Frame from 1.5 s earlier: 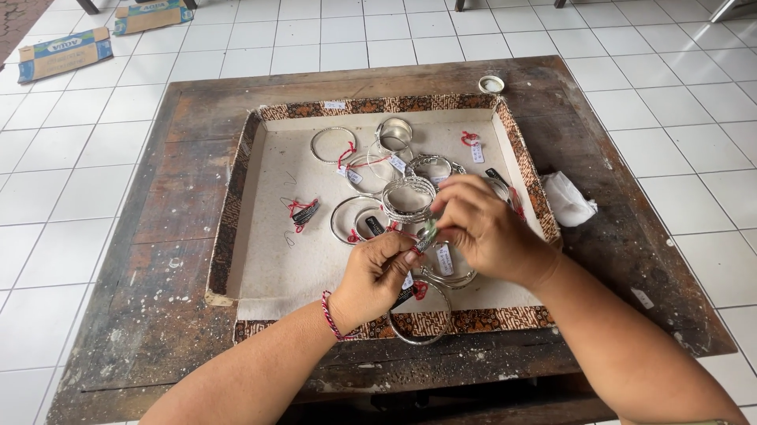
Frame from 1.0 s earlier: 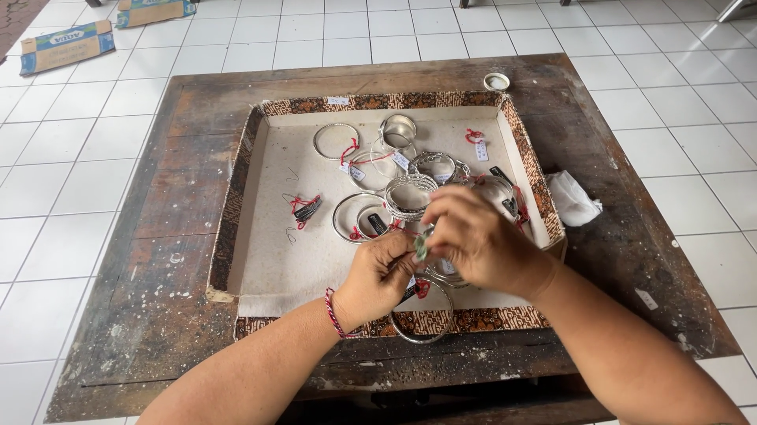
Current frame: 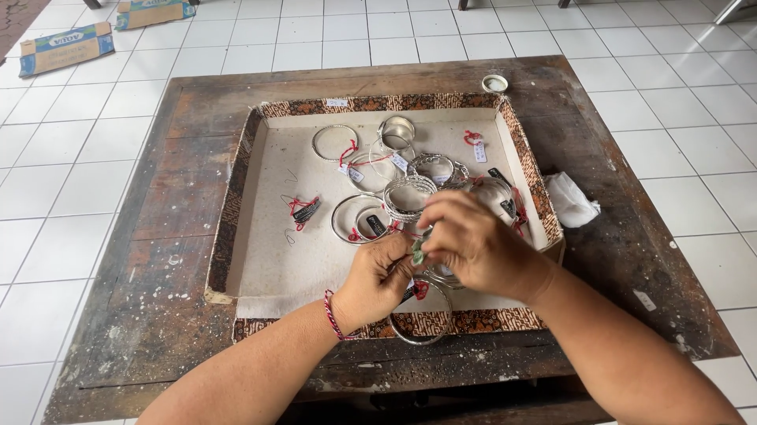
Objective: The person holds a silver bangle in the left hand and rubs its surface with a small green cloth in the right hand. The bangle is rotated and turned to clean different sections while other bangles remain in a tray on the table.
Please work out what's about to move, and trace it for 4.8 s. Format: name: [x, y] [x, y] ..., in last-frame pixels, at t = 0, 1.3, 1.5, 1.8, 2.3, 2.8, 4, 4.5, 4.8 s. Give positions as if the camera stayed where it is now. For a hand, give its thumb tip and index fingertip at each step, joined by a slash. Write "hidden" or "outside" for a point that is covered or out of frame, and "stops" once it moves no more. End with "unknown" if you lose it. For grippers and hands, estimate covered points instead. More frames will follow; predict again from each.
small green cloth: [418, 251] [419, 253] [429, 238] [432, 237] [417, 254] [431, 235] [418, 251] [429, 240] [429, 246]
right hand: [419, 255]/[434, 251] [417, 261]/[429, 255] [431, 240]/[444, 233] [434, 238]/[449, 232] [416, 262]/[430, 256] [431, 241]/[445, 234] [418, 263]/[434, 253] [430, 242]/[447, 235] [429, 247]/[441, 240]

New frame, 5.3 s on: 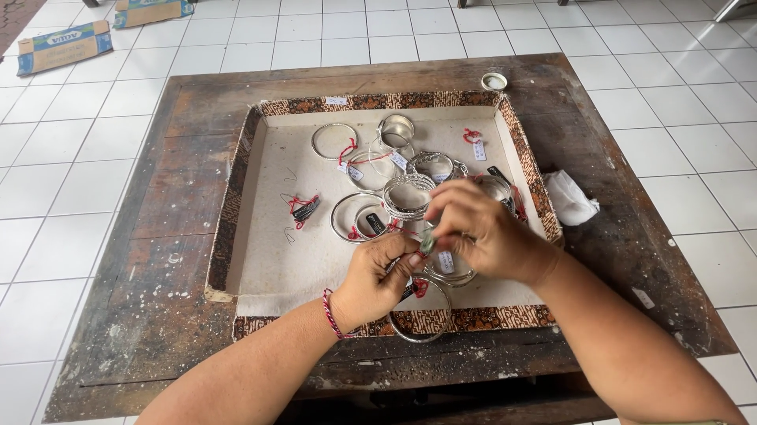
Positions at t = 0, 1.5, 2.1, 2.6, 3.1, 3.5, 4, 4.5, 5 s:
silver bangle with red string: [419, 240] [429, 241] [421, 249] [427, 250] [451, 274] [414, 236] [409, 229] [426, 239] [420, 227]
small green cloth: [427, 241] [441, 243] [429, 252] [437, 248] [429, 254] [440, 223] [422, 249] [447, 251] [445, 232]
left hand: [419, 253]/[420, 264] [428, 254]/[431, 263] [424, 256]/[424, 269] [423, 254]/[427, 266] [439, 277]/[439, 294] [410, 238]/[421, 249] [405, 235]/[413, 229] [432, 257]/[428, 257] [421, 247]/[428, 254]
right hand: [428, 245]/[439, 238] [443, 245]/[446, 247] [427, 262]/[432, 259] [436, 253]/[436, 248] [429, 248]/[426, 258] [443, 230]/[435, 234] [414, 259]/[413, 266] [444, 249]/[445, 256] [443, 239]/[441, 227]

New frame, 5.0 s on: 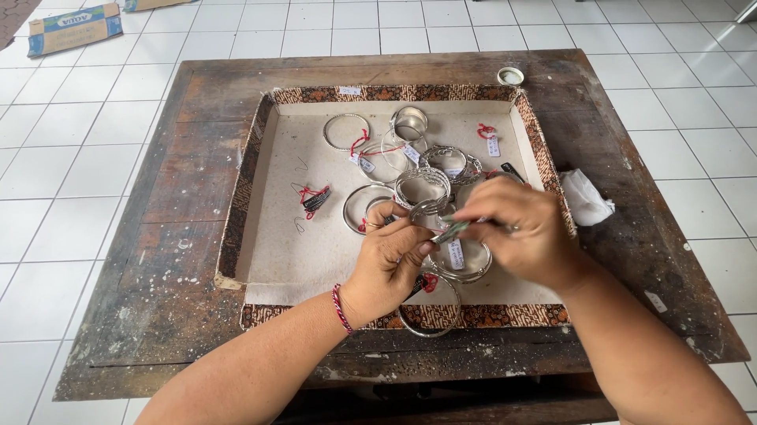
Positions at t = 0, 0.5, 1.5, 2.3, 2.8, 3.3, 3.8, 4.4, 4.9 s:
silver bangle with red string: [431, 222] [427, 232] [436, 232] [442, 258] [434, 247] [428, 241] [428, 246] [429, 240] [426, 239]
small green cloth: [457, 228] [434, 241] [454, 223] [443, 260] [441, 254] [441, 244] [433, 256] [441, 244] [434, 246]
left hand: [431, 242]/[437, 249] [429, 245]/[437, 252] [427, 246]/[438, 251] [437, 270]/[433, 284] [433, 261]/[436, 274] [427, 255]/[434, 268] stops
right hand: [454, 235]/[452, 222] [440, 245]/[441, 241] [457, 221]/[461, 220] [438, 261]/[451, 263] [437, 255]/[450, 255] [444, 246]/[444, 238] [432, 256]/[439, 255] [441, 240]/[451, 237] [433, 249]/[450, 245]

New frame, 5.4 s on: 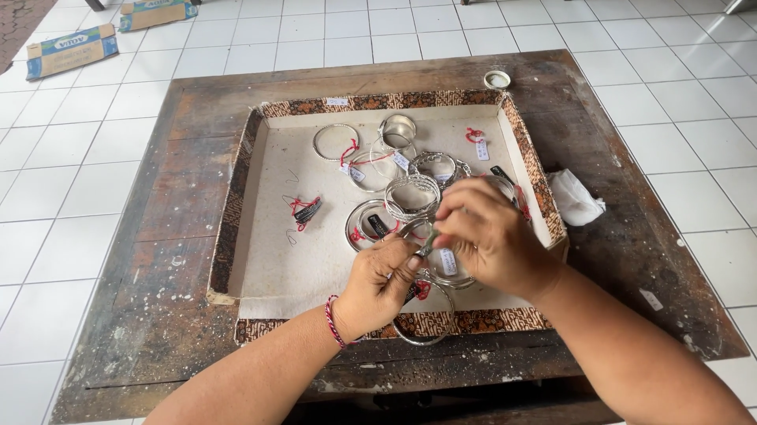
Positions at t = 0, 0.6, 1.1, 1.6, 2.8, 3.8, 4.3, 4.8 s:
silver bangle with red string: [416, 238] [419, 241] [415, 247] [422, 243] [417, 248] [428, 247] [429, 250] [420, 243]
small green cloth: [431, 240] [432, 235] [421, 257] [432, 234] [420, 255] [437, 252] [436, 253] [423, 250]
right hand: [430, 238]/[443, 239] [434, 237]/[443, 233] [419, 258]/[430, 256] [434, 235]/[448, 233] [418, 262]/[431, 254] [441, 252]/[443, 247] [439, 246]/[448, 248] [424, 248]/[431, 243]

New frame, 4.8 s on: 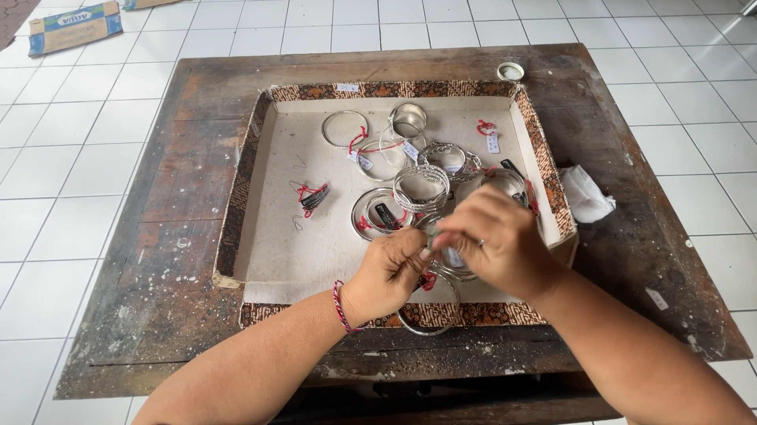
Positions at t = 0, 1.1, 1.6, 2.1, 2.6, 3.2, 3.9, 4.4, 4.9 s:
silver bangle with red string: [429, 234] [440, 238] [435, 232] [433, 236] [438, 241] [439, 241] [441, 243] [434, 245] [440, 250]
small green cloth: [433, 241] [442, 222] [428, 246] [438, 223] [446, 247] [443, 247] [441, 249] [436, 249] [448, 245]
left hand: [429, 246]/[429, 267] [437, 251]/[437, 276] [433, 250]/[436, 269] [431, 247]/[437, 267] [440, 257]/[441, 277] [436, 256]/[433, 279] [438, 261]/[436, 281] [432, 251]/[430, 276] [441, 263]/[437, 283]
right hand: [435, 238]/[441, 234] [450, 221]/[453, 222] [431, 248]/[435, 253] [444, 223]/[449, 223] [442, 251]/[452, 250] [442, 252]/[455, 250] [441, 253]/[457, 249] [435, 258]/[449, 244] [443, 252]/[454, 251]

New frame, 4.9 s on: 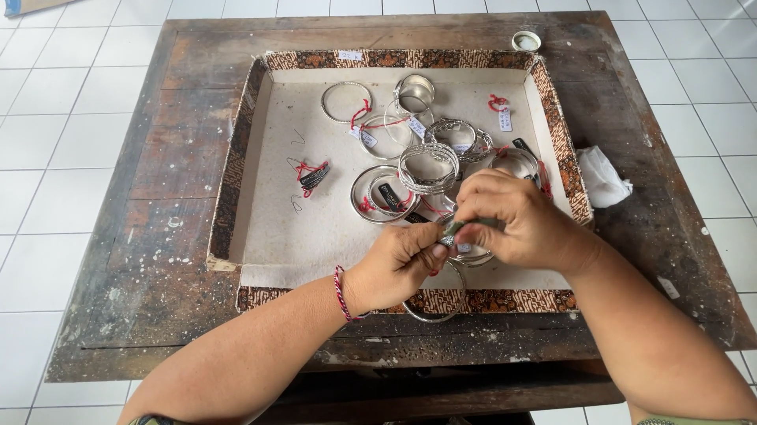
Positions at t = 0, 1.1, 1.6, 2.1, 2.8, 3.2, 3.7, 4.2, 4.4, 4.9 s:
small green cloth: [455, 227] [459, 235] [460, 233] [450, 223] [447, 240] [450, 243] [454, 237] [462, 235] [452, 239] [466, 224]
left hand: [448, 245]/[443, 266] [447, 246]/[435, 271] [446, 246]/[443, 268] [444, 241]/[444, 262] [440, 240]/[441, 253] [444, 243]/[439, 258] [443, 242]/[446, 253] [446, 244]/[449, 255] [442, 243]/[445, 254] [446, 237]/[453, 246]
right hand: [451, 233]/[461, 233] [443, 250]/[458, 250] [460, 235]/[462, 233] [453, 230]/[451, 222] [446, 244]/[449, 235] [442, 246]/[459, 238] [447, 243]/[457, 242] [461, 237]/[467, 239] [444, 247]/[454, 245] [458, 235]/[466, 235]

